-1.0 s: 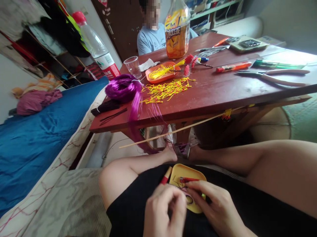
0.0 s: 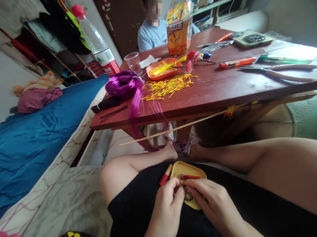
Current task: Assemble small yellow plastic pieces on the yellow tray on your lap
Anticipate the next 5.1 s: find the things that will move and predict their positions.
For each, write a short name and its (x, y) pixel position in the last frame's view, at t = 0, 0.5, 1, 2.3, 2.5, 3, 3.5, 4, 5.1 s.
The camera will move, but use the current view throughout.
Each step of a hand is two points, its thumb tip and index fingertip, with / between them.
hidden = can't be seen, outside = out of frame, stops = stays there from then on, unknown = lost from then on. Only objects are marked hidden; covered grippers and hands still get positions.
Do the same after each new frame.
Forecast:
small yellow stamen sprig on wire: (183, 185) (183, 186) (183, 185) (186, 186) (188, 188) (188, 187) (187, 187) (189, 187) (190, 183)
left hand: (184, 185)/(186, 196) (180, 187)/(184, 196) (183, 185)/(184, 197) (182, 190)/(188, 200) (186, 189)/(190, 202) (188, 184)/(187, 195) (185, 181)/(185, 194) (185, 181)/(189, 193) (185, 177)/(188, 187)
right hand: (190, 186)/(182, 186) (190, 186)/(182, 187) (187, 184)/(186, 191) (190, 190)/(188, 194) (190, 192)/(194, 199) (191, 192)/(189, 194) (191, 188)/(187, 194) (188, 189)/(192, 198) (190, 184)/(192, 190)

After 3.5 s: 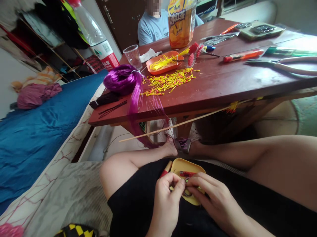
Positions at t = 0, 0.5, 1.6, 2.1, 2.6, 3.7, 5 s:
left hand: (184, 178)/(184, 190) (184, 178)/(188, 190) (184, 174)/(187, 184) (182, 180)/(187, 191) (183, 190)/(192, 191) (185, 176)/(188, 186) (188, 181)/(187, 194)
right hand: (190, 185)/(186, 191) (187, 185)/(191, 194) (189, 181)/(191, 187) (191, 182)/(192, 189) (189, 183)/(190, 190) stops

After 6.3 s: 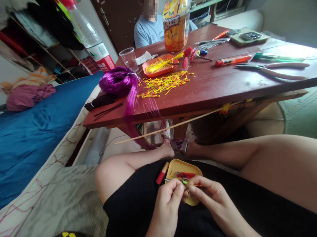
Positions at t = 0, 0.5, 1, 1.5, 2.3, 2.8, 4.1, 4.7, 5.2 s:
green-handled needle tool: (186, 182) (186, 182) (186, 182) (186, 182) (186, 182) (186, 182) (207, 187) (210, 194) (192, 194)
small yellow stamen sprig on wire: (190, 186) (184, 187) (184, 187) (183, 186) (188, 187) (188, 188) (187, 197) (191, 203) (180, 185)
left hand: (184, 181)/(185, 198) (183, 182)/(184, 194) (184, 182)/(186, 193) (182, 181)/(187, 191) (181, 180)/(182, 193) (180, 180)/(185, 194) (184, 191)/(189, 201) (188, 196)/(191, 205) (177, 188)/(181, 193)
right hand: (188, 187)/(187, 190) (187, 189)/(185, 194) (187, 188)/(184, 192) (187, 188)/(184, 194) (188, 188)/(185, 191) (189, 186)/(190, 198) (191, 189)/(188, 192) (196, 186)/(192, 191) (200, 203)/(187, 194)

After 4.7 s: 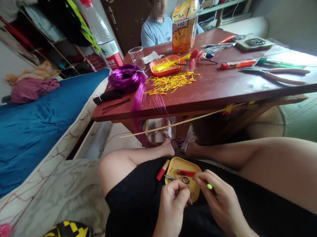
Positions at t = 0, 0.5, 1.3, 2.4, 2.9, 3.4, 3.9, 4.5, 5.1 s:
green-handled needle tool: (210, 186) (191, 188) (191, 188) (203, 190) (212, 194) (217, 204) outside outside (198, 227)
red and gold tube: (163, 170) (163, 170) (163, 170) (164, 166) (179, 191) (195, 207) (189, 215) outside outside
small yellow stamen sprig on wire: (191, 195) (181, 178) (180, 177) (195, 176) (202, 180) (203, 203) (205, 234) outside outside
left hand: (188, 188)/(191, 197) (178, 181)/(181, 185) (177, 183)/(184, 183) (161, 169)/(164, 167) (183, 214)/(179, 184) (213, 234)/(208, 208) (194, 225)/(193, 196) outside outside
right hand: (197, 179)/(192, 184) (199, 196)/(187, 188) (200, 196)/(187, 188) (197, 176)/(194, 185) (204, 178)/(203, 190) (199, 217)/(216, 221) outside outside (196, 233)/outside

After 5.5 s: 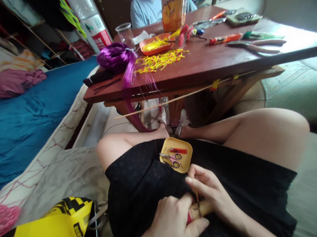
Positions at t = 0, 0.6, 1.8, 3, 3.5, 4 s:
green-handled needle tool: (190, 161) (199, 137) hidden (179, 149) stops
red and gold tube: (197, 212) (155, 145) (154, 150) stops
small pink scissors: (173, 159) (173, 159) (173, 159) (186, 161) (180, 170) (178, 165)
small yellow stamen sprig on wire: (197, 196) (197, 138) (167, 155) (160, 151) (162, 153) (164, 155)
left hand: (205, 222)/(192, 201) (154, 148)/(154, 149) (160, 147)/(159, 148) (156, 145)/(159, 149) (159, 148)/(158, 156) (165, 150)/(164, 157)
right hand: (185, 176)/(194, 185) (193, 137)/(195, 142) (177, 151)/(173, 150) (194, 163)/(192, 162) (181, 180)/(183, 181) (176, 170)/(178, 177)

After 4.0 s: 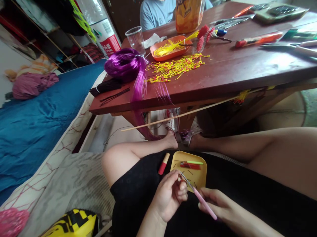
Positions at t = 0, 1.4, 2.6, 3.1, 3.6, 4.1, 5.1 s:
small pink scissors: (198, 195) (199, 191) (200, 179) (199, 181) stops
small yellow stamen sprig on wire: (179, 177) (181, 178) (180, 176) (179, 173) (178, 173) stops
left hand: (180, 171)/(179, 179) (179, 172)/(177, 182) (177, 167)/(182, 167) (177, 168)/(175, 175) stops
right hand: (196, 202)/(196, 206) (194, 195)/(185, 192) (191, 182)/(199, 199) (191, 191)/(195, 205) (192, 191)/(196, 204) (192, 190)/(196, 205) (191, 192)/(189, 201)

